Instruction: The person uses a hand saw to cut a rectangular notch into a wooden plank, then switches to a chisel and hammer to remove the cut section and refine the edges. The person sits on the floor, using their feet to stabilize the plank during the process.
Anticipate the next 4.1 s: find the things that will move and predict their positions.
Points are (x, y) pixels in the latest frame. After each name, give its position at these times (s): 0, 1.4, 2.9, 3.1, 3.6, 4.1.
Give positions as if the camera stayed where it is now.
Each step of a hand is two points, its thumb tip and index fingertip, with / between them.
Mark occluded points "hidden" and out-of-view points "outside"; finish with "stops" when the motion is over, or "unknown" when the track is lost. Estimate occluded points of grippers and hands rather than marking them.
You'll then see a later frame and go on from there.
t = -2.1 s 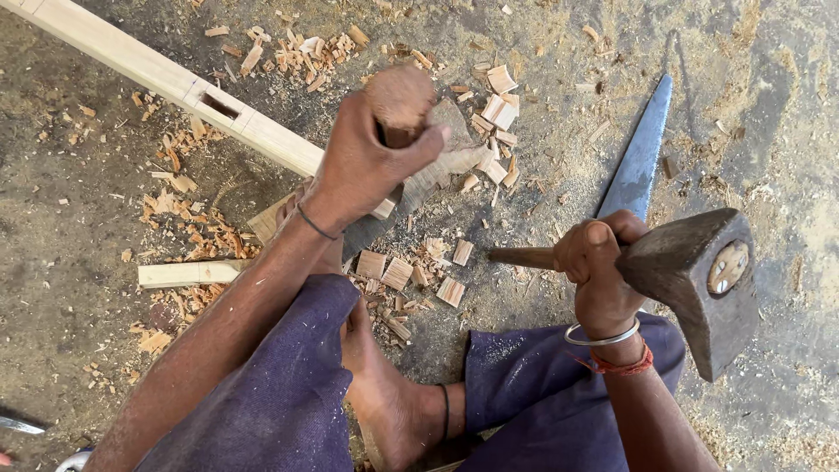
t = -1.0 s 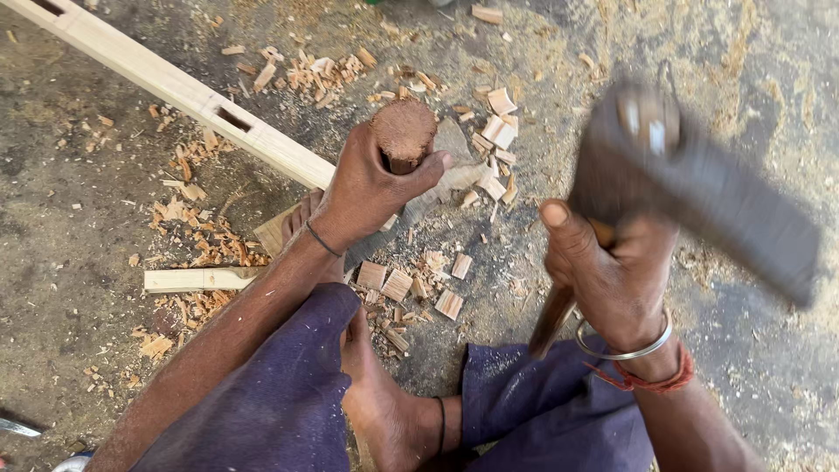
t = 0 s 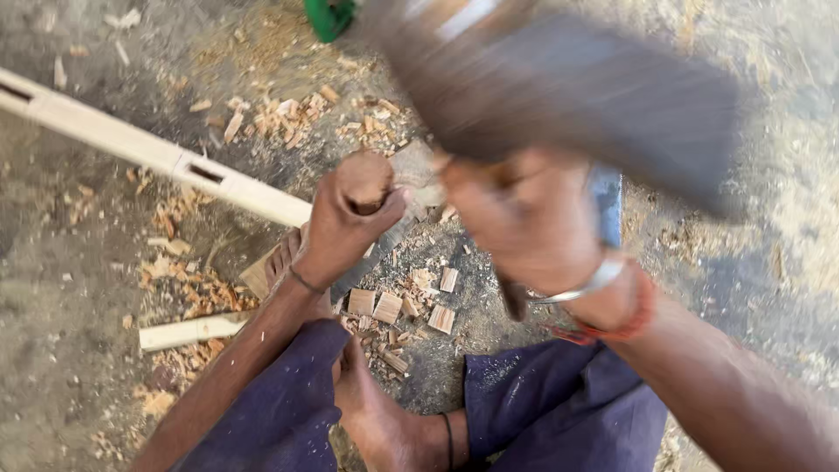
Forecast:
wooden-handled chisel: (364, 189) hidden (361, 185) (385, 179) (380, 173) (370, 180)
adze-style hammer with wooden handle: (524, 105) (393, 213) (666, 303) (703, 300) (699, 274) (698, 280)
left hand: (398, 200)/(366, 170) (361, 237)/(347, 204) (416, 190)/(401, 154) (425, 202)/(416, 166) (418, 193)/(409, 166) (419, 200)/(400, 178)
right hand: (448, 193)/(452, 190) (409, 270)/(418, 227) (619, 263)/(621, 279) (654, 258)/(652, 293) (657, 229)/(663, 255) (651, 240)/(650, 270)

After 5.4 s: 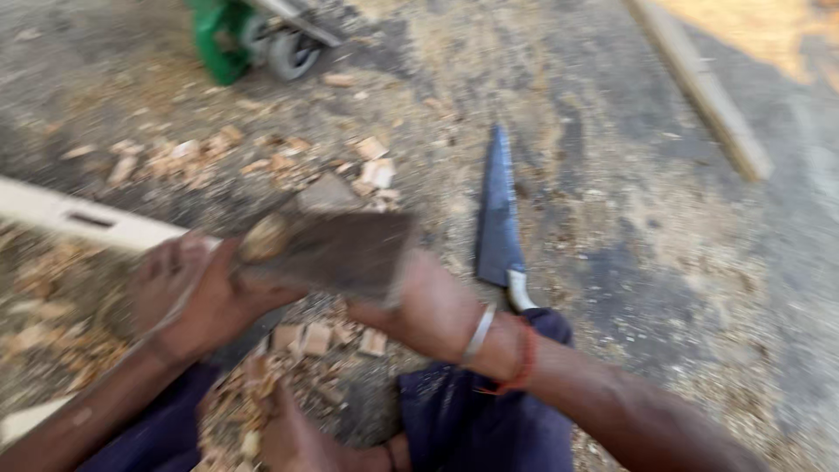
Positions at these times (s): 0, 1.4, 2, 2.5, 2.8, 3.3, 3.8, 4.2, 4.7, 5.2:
wooden-handled chisel: hidden (245, 221) (281, 225) (294, 226) (305, 234) (310, 234) (298, 242) (265, 213) (281, 216) (282, 216)
adze-style hammer with wooden handle: (328, 256) (507, 296) (543, 285) (536, 283) (545, 252) (508, 218) (386, 245) (501, 280) (528, 283) (529, 281)
left hand: (299, 287)/(291, 248) (295, 229)/(277, 219) (323, 245)/(305, 211) (339, 254)/(322, 226) (339, 266)/(311, 204) (342, 262)/(321, 213) (332, 263)/(314, 217) (313, 227)/(305, 212) (320, 238)/(288, 186) (323, 237)/(291, 188)
right hand: (361, 311)/(351, 284) (445, 290)/(454, 305) (496, 268)/(503, 292) (491, 267)/(497, 289) (479, 252)/(484, 286) (412, 214)/(411, 220) (355, 262)/(363, 245) (440, 273)/(454, 290) (476, 267)/(484, 291) (476, 263)/(486, 288)

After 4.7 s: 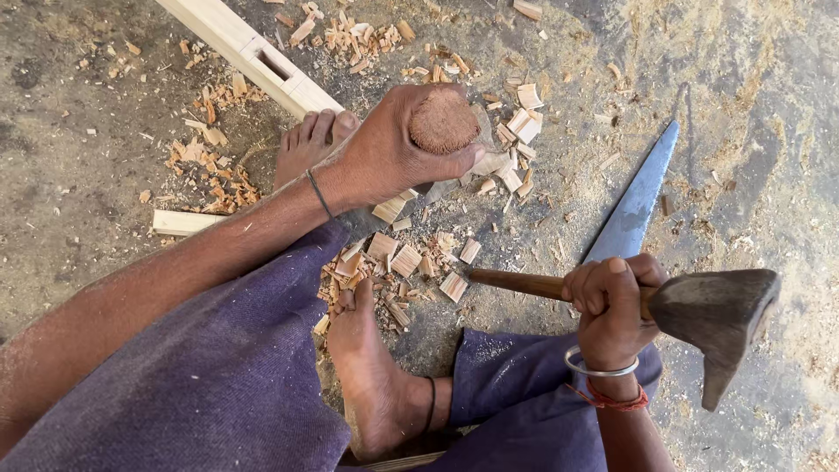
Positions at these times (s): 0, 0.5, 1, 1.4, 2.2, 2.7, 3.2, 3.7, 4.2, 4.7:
wooden-handled chisel: (442, 128) (443, 128) (451, 136) (463, 141) (437, 163) (440, 162) (400, 102) (439, 166) (442, 176) hidden
adze-style hammer with wooden handle: (675, 305) (676, 304) (676, 300) (660, 283) (530, 178) (562, 203) (598, 245) (663, 272) (629, 252) (510, 209)
left hand: (472, 166)/(459, 101) (474, 166)/(461, 103) (482, 182)/(474, 112) (489, 183)/(484, 119) (479, 196)/(491, 156) (465, 199)/(472, 161) (453, 128)/(440, 115) (469, 205)/(450, 183) (459, 212)/(464, 156) (457, 219)/(469, 162)
right hand: (618, 263)/(615, 291) (620, 259)/(618, 289) (623, 256)/(622, 288) (608, 234)/(600, 273) (504, 190)/(524, 173) (514, 219)/(512, 214) (531, 255)/(527, 252) (562, 267)/(567, 291) (523, 227)/(524, 206) (494, 246)/(493, 213)

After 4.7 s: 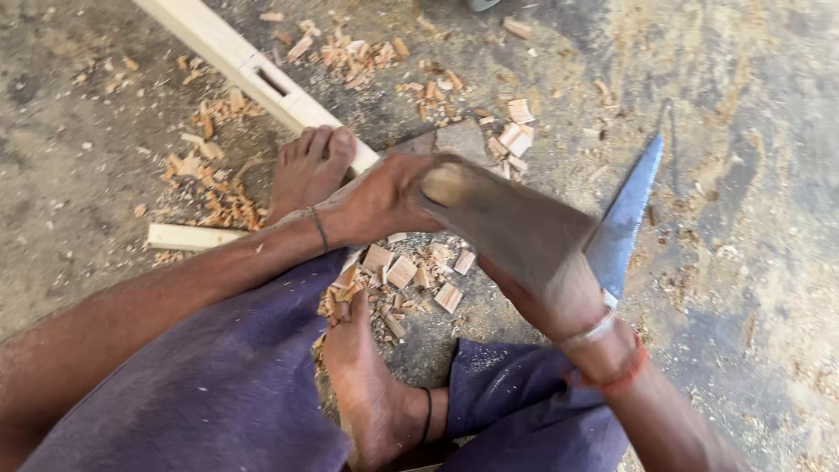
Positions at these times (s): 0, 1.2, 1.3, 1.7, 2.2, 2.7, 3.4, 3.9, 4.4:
wooden-handled chisel: hidden (423, 212) (429, 221) (454, 257) (480, 288) (467, 307) (479, 306) (504, 183) (457, 80)
adze-style hammer with wooden handle: (505, 223) (534, 306) (534, 306) (534, 306) (534, 306) (534, 306) (534, 306) (534, 306) (511, 330)
long pale wooden plank with mortises: (260, 75) (260, 75) (260, 75) outside outside (165, 14) (206, 36) (268, 46) (268, 46)
left hand: (452, 232)/(462, 176) (449, 140)/(455, 135) (392, 138)/(389, 109) (314, 101)/(330, 79) (301, 93)/(348, 71) (281, 139)/(300, 129) (278, 130)/(307, 117) (485, 175)/(503, 138) (491, 100)/(459, 2)
right hand: (488, 258)/(488, 226) (405, 237)/(404, 260) (413, 245)/(402, 255) (437, 279)/(429, 285) (460, 305)/(453, 314) (450, 317)/(439, 326) (467, 308)/(445, 319) (487, 215)/(484, 198) (503, 338)/(510, 321)

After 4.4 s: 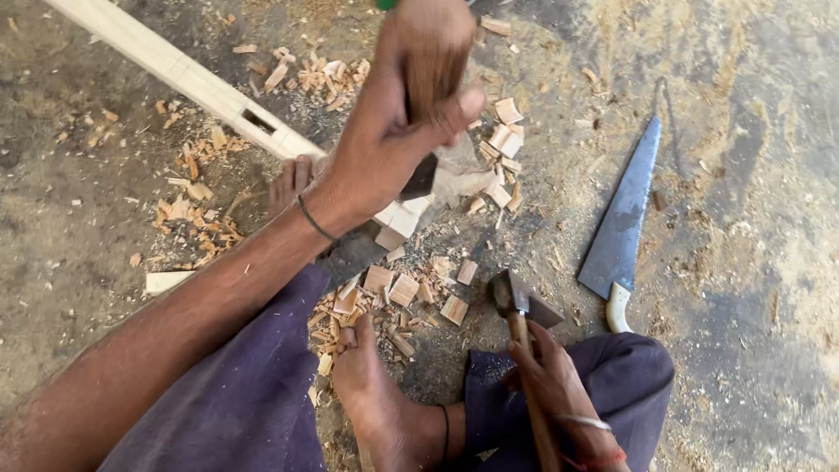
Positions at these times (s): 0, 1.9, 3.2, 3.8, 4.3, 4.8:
wooden-handled chisel: (430, 98) (461, 151) (455, 151) (455, 150) (434, 156) (398, 142)
adze-style hammer with wooden handle: (522, 334) (680, 235) (640, 284) (735, 235) (615, 182) (646, 308)
left hand: (466, 117)/(424, 16) (497, 186)/(484, 157) (492, 188)/(473, 164) (488, 188)/(475, 153) (468, 190)/(454, 149) (454, 155)/(433, 143)
right hand: (515, 342)/(521, 323) (735, 198)/(733, 195) (576, 252)/(573, 268) (637, 224)/(631, 263) (532, 215)/(541, 213) (587, 263)/(588, 297)

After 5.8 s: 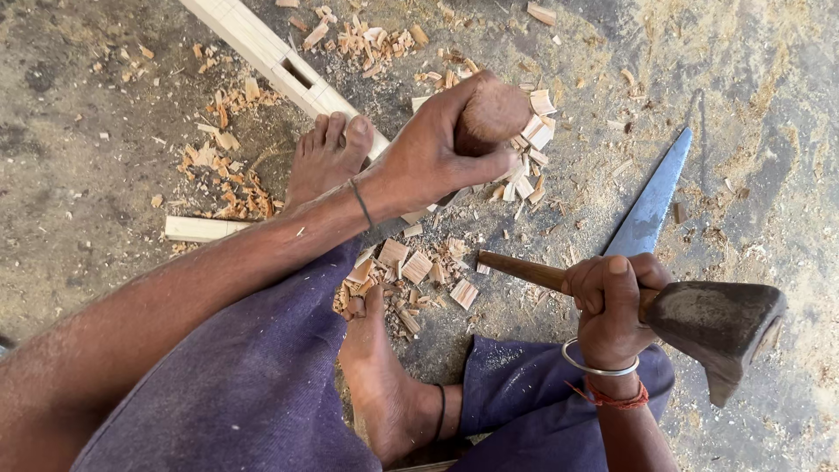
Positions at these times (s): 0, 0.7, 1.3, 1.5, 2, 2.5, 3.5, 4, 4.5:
wooden-handled chisel: (485, 125) (501, 169) (450, 192) (456, 136) (473, 139) (489, 162) (477, 166) (457, 136) (462, 167)
adze-style hammer with wooden handle: (675, 315) (667, 315) (552, 218) (664, 253) (695, 281) (683, 275) (658, 236) (647, 234) (690, 273)
left hand: (515, 164)/(510, 99) (512, 215)/(524, 158) (448, 210)/(450, 168) (489, 182)/(487, 144) (497, 183)/(488, 110) (502, 206)/(509, 149) (490, 204)/(492, 161) (493, 172)/(482, 141) (498, 206)/(485, 178)
right hand: (622, 259)/(616, 294) (606, 258)/(604, 292) (530, 248)/(544, 245) (565, 259)/(569, 257) (597, 270)/(599, 283) (593, 266)/(591, 289) (557, 242)/(566, 229) (563, 253)/(568, 273) (584, 276)/(586, 296)

